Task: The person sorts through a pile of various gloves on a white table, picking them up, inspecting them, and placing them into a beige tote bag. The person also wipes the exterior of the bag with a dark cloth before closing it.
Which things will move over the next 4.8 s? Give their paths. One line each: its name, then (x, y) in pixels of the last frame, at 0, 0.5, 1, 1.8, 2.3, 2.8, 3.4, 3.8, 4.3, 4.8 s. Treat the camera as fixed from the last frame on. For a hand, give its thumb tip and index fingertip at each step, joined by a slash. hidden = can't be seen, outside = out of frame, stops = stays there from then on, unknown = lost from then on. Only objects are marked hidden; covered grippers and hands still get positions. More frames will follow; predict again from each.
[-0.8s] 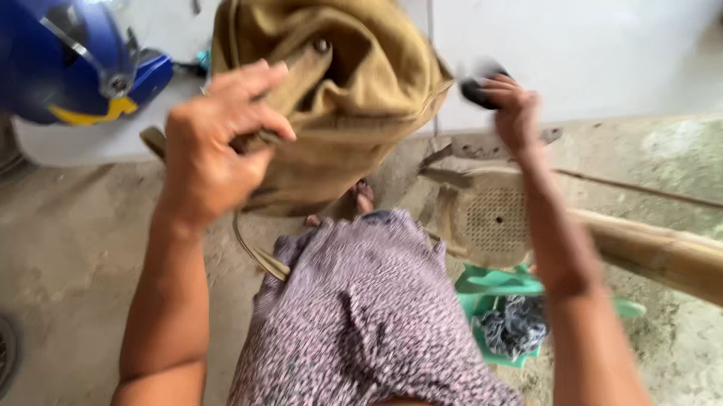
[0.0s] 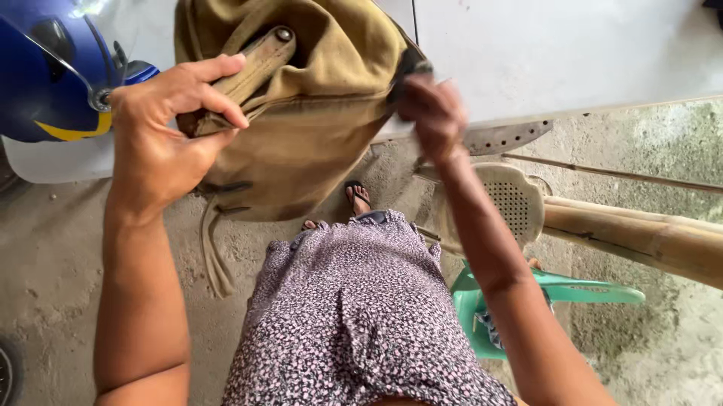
tan canvas bag: (299, 101) (318, 105) (312, 99) (296, 114) (313, 75) (323, 52) (338, 44) (350, 45) (365, 48) (396, 49)
black sock-like cloth: (407, 74) (390, 30) outside (419, 44) outside (381, 23) (430, 112) (391, 120) (302, 219) (302, 219)
left hand: (233, 119)/(234, 107) (261, 160)/(261, 132) (257, 170)/(267, 147) (210, 90)/(205, 53) unknown

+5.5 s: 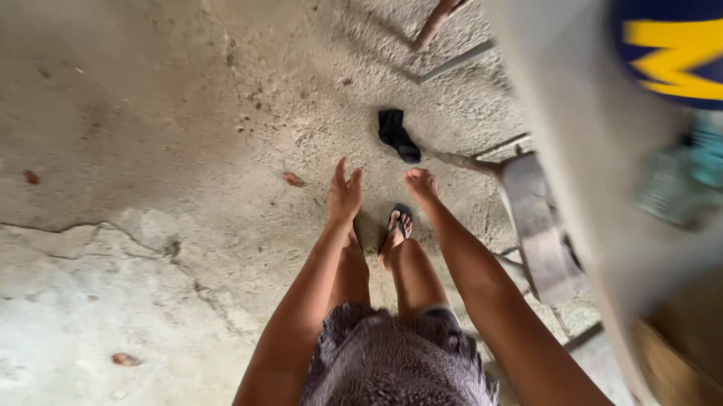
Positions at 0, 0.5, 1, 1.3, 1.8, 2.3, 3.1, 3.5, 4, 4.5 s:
black sock-like cloth: (396, 135) (396, 135) (453, 151) outside hidden hidden hidden hidden hidden hidden
left hand: (359, 169)/(344, 156) (351, 166)/(342, 155) (434, 169)/(433, 141) (626, 191)/(684, 81) outside unknown
right hand: (404, 174)/(403, 173) (393, 180)/(394, 160) (441, 172)/(468, 152) outside outside unknown

